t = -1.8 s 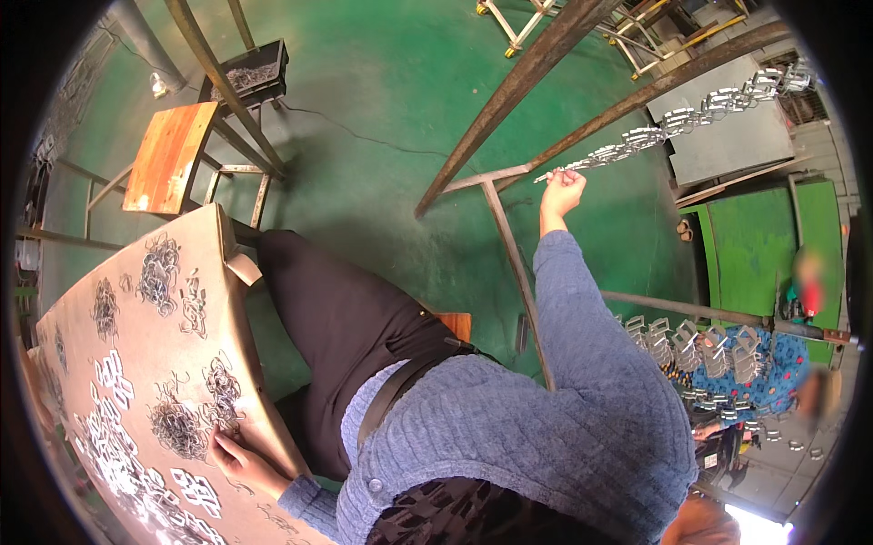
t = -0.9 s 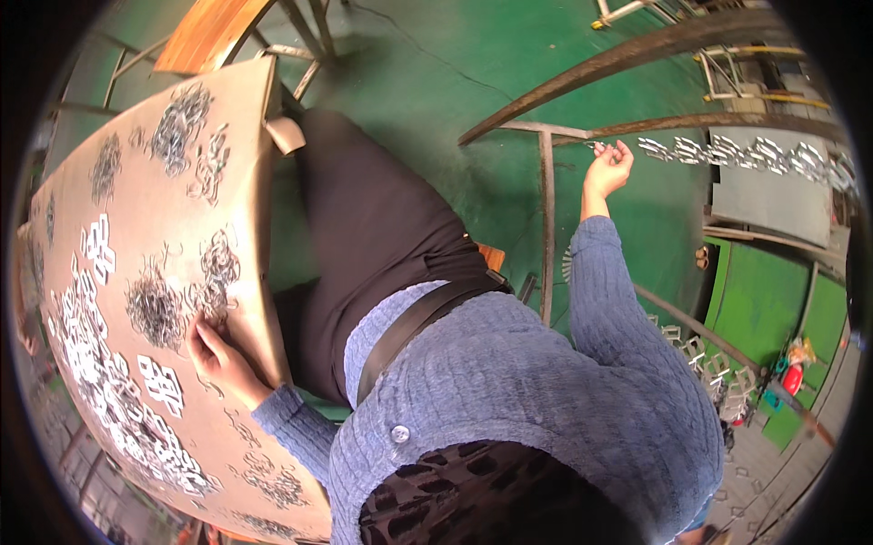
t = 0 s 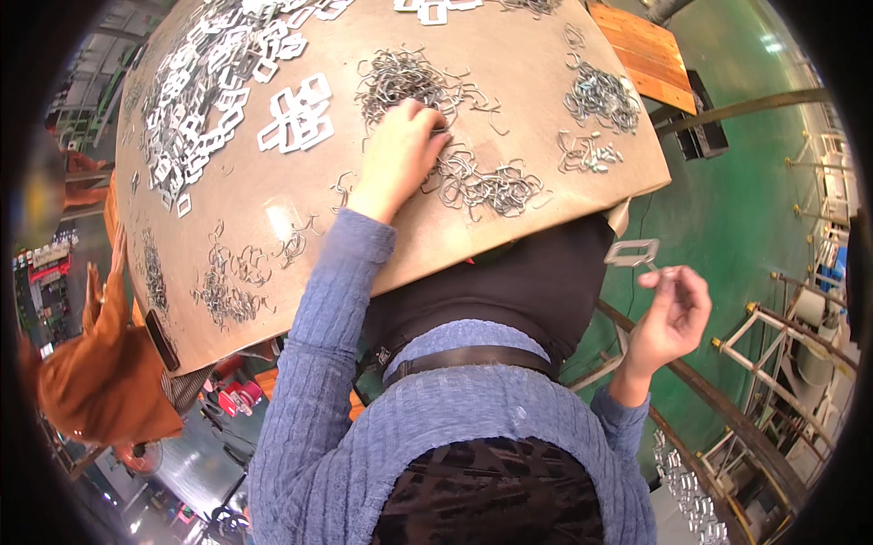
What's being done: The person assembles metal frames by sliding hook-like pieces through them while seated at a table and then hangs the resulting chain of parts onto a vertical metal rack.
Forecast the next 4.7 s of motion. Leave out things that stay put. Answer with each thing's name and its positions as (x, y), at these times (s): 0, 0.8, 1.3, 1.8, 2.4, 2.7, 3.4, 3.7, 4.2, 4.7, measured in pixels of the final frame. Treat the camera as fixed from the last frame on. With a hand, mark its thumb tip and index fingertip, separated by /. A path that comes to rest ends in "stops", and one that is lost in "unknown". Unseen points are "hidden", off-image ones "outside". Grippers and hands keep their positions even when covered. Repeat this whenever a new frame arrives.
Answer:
chain of metal frames and hooks: (632, 253) (494, 272) (505, 271) (506, 267) (491, 277) stops
rectangular metal frame: hidden (344, 168) (485, 253) (508, 287) (492, 279) (495, 272) (494, 268) (494, 270) (495, 270) (492, 277)
bent wire hook: hidden hidden hidden hidden hidden (502, 133) (525, 115) (533, 227) (513, 285) (512, 267)
left hand: (444, 135)/(440, 124) (331, 159)/(339, 136) (473, 254)/(475, 243) (488, 294)/(502, 279) (477, 287)/(489, 273) (476, 283)/(487, 269) (479, 279)/(490, 265) (479, 281)/(488, 266) stops
right hand: (664, 277)/(682, 269) (512, 286)/(507, 273) (503, 289)/(511, 282) (506, 292)/(519, 280) (495, 134)/(511, 132) (505, 132)/(515, 125) (539, 117)/(537, 107) (544, 230)/(539, 221) (518, 292)/(516, 279) (504, 281)/(506, 273)

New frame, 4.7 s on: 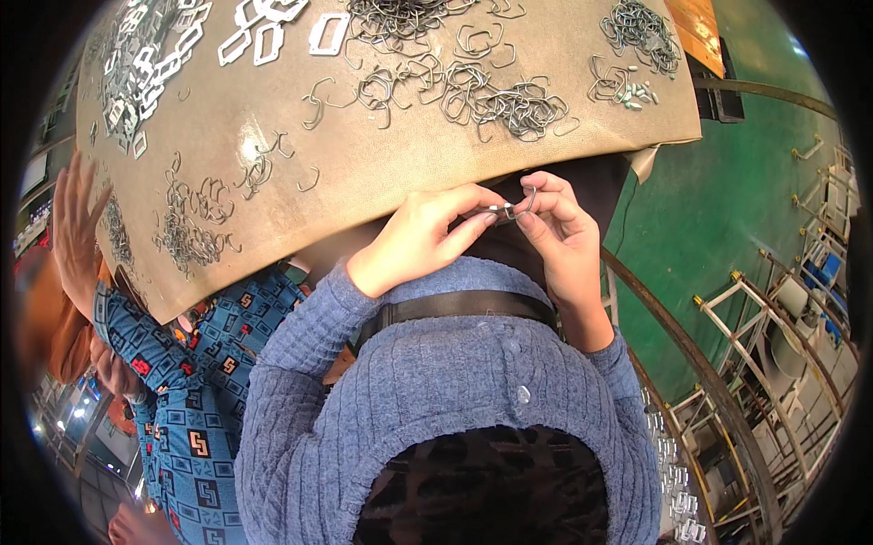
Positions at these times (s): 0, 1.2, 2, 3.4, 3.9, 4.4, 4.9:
chain of metal frames and hooks: (502, 211) (485, 212) (496, 215) (487, 188) (502, 189) stops
rectangular metal frame: (269, 42) (264, 40) (525, 179) (494, 181) (513, 184) stops
bent wire hook: (525, 202) (497, 213) (507, 211) hidden hidden hidden hidden
bent wire hook: hidden hidden hidden (498, 14) (497, 15) (576, 135) (522, 182)
left hand: (488, 219)/(498, 204) (326, 45)/(305, 40) (490, 179)/(485, 153) (457, 187)/(457, 173) (474, 188)/(476, 176) (484, 188)/(485, 176) (486, 190)/(489, 177)
right hand: (515, 218)/(518, 208) (501, 226)/(510, 222) (508, 225)/(521, 219) (511, 20)/(516, 13) (504, 22)/(512, 11) (590, 135)/(583, 117) (520, 197)/(531, 190)

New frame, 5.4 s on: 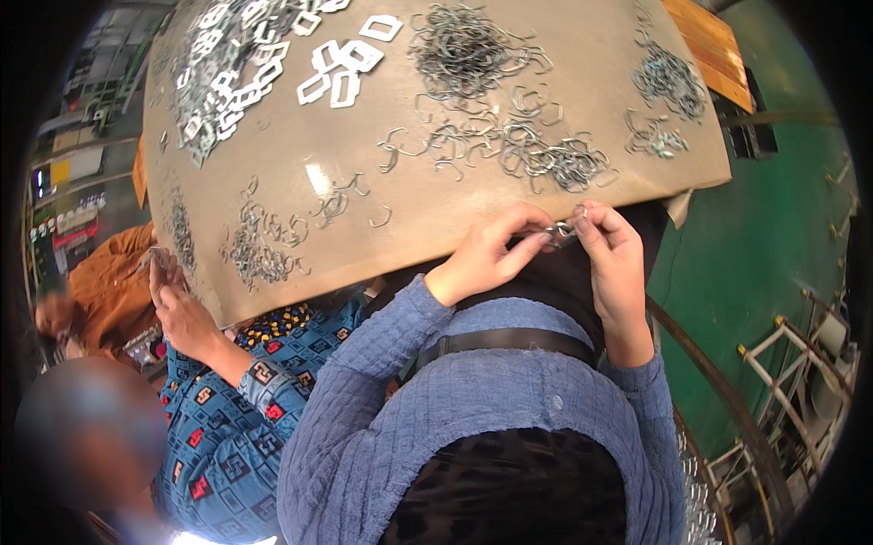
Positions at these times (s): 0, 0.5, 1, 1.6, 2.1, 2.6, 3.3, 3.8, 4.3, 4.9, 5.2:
chain of metal frames and hooks: (559, 233) (543, 241) (549, 246) (533, 247) (544, 250) (552, 256) (544, 234) (542, 234) (541, 233) (549, 236) (551, 234)
rectangular metal frame: (344, 89) (344, 89) (377, 101) (429, 123) (532, 221) (552, 259) (539, 233) (538, 232) (536, 232) (549, 234) (551, 233)
bent wire hook: hidden hidden hidden hidden hidden hidden hidden (561, 80) (599, 175) (566, 222) (565, 212)
left hand: (540, 239)/(546, 227) (487, 181)/(491, 157) (401, 78)/(381, 52) (413, 118)/(440, 104) (541, 231)/(543, 218) (543, 260)/(553, 247) (533, 241)/(540, 234) unknown
right hand: (576, 219)/(577, 222) (562, 256)/(575, 254) (576, 252)/(580, 256) (555, 256)/(558, 253) (545, 258)/(555, 251) (548, 259)/(557, 245) (543, 103)/(540, 95) (564, 91)/(566, 80) (608, 180)/(606, 170) (556, 250)/(562, 238) (557, 235)/(565, 229)

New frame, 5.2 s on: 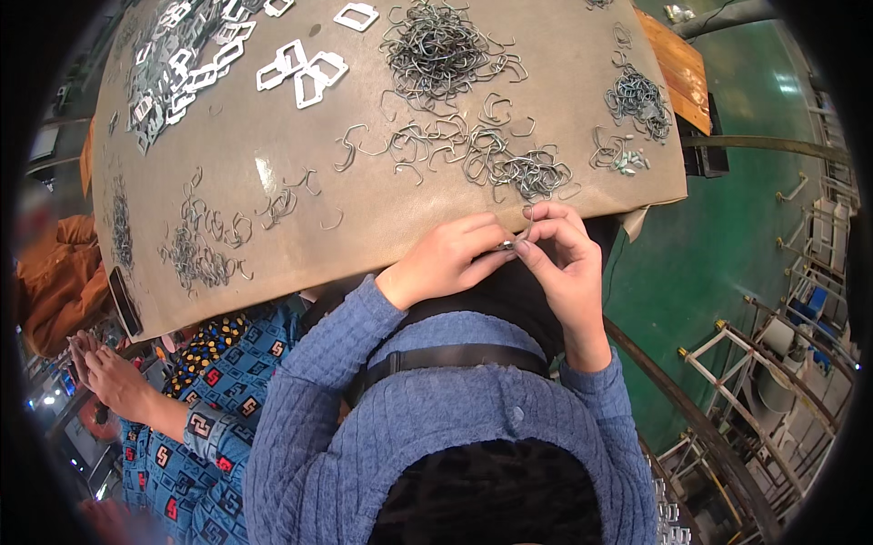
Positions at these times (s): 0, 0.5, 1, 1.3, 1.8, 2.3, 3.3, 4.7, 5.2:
chain of metal frames and hooks: (509, 245) (501, 254) (498, 253) (497, 250) (501, 259) (511, 267) (508, 253) (503, 260) (504, 260)
rectangular metal frame: (326, 68) (326, 68) (343, 83) (484, 200) (496, 223) (514, 269) (510, 253) hidden hidden
rectangular metal frame: (308, 89) (308, 89) (308, 89) (308, 89) (308, 89) (308, 89) (308, 89) (308, 89) (394, 149)
bent wire hook: (525, 225) (530, 270) (518, 265) (511, 251) hidden hidden hidden hidden hidden
bent wire hook: hidden hidden hidden hidden hidden hidden (573, 177) (526, 271) (520, 268)
left hand: (499, 257)/(504, 245) (455, 225)/(473, 174) (355, 87)/(343, 76) (471, 194)/(476, 180) (490, 229)/(480, 216) (496, 274)/(495, 264) (490, 262)/(491, 252) (416, 137)/(418, 114) (288, 83)/(278, 62)
right hand: (516, 248)/(524, 241) (513, 274)/(527, 275) (506, 271)/(519, 268) (505, 264)/(514, 259) (501, 266)/(509, 259) (526, 265)/(547, 245) (579, 187)/(579, 180) (509, 275)/(524, 275) (510, 276)/(526, 275)

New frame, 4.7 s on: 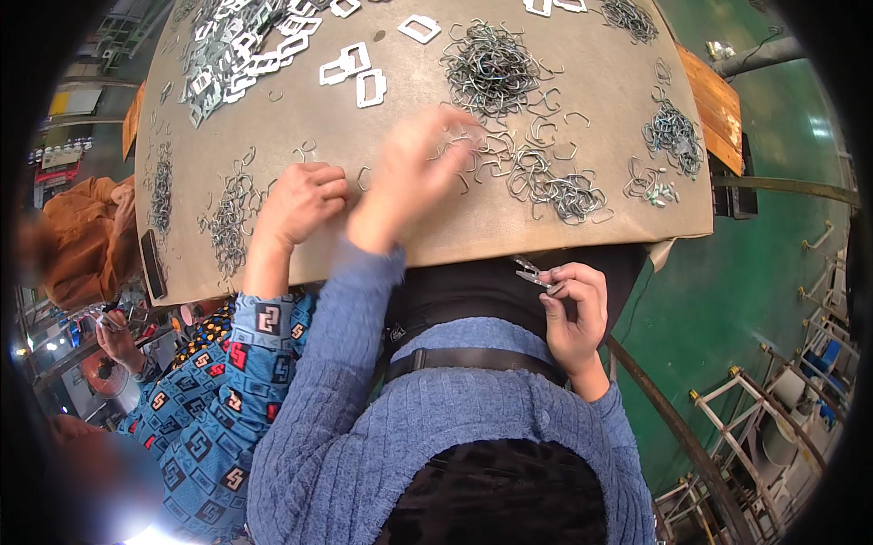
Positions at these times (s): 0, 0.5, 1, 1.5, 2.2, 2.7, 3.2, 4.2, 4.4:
chain of metal frames and hooks: (533, 274) (534, 274) (533, 282) (529, 285) (527, 259) (528, 257) (531, 257) (528, 253) (531, 268)
rectangular metal frame: (370, 87) (448, 159) (529, 247) (530, 251) (534, 258) (534, 253) (533, 250) (528, 250) (529, 264)
bent wire hook: hidden hidden hidden hidden hidden (554, 121) (548, 260) (541, 249) (546, 272)
left hand: (462, 149)/(466, 128) (341, 85)/(333, 63) (513, 233)/(518, 211) (516, 244)/(523, 223) (515, 262)/(534, 253) (517, 258)/(535, 247) (519, 260)/(533, 247) (516, 265)/(529, 249) (502, 256)/(520, 238)
right hand: (537, 289)/(552, 290) (538, 289)/(554, 290) (530, 285)/(543, 281) (528, 288)/(539, 284) (551, 158)/(553, 146) (558, 130)/(564, 125) (551, 270)/(556, 263) (532, 259)/(544, 256) (534, 273)/(547, 272)

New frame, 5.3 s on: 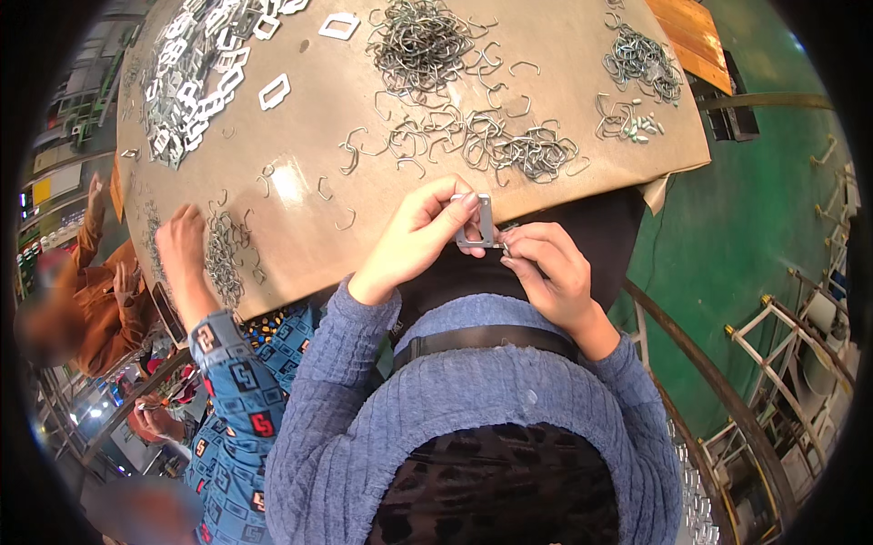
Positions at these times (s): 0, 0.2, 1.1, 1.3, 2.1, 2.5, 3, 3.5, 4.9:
chain of metal frames and hooks: (505, 240) (501, 254) (522, 235) (521, 243) (527, 244) (528, 240) (527, 242) (532, 241) (524, 244)
rectangular metal frame: (473, 221) (487, 222) (525, 258) (521, 248) stops
bent wire hook: hidden hidden hidden hidden (508, 85) (552, 58) (619, 131) (497, 141) (548, 83)
left hand: (469, 196)/(475, 213) (485, 205)/(493, 215) (512, 267)/(520, 250) (508, 255)/(517, 243) stops
right hand: (506, 258)/(512, 248) (503, 263)/(509, 252) (522, 258)/(530, 240) (571, 182)/(576, 169) (521, 91)/(528, 84) (553, 67)/(553, 65) (616, 135)/(615, 126) (502, 149)/(503, 138) (550, 80)/(553, 72)

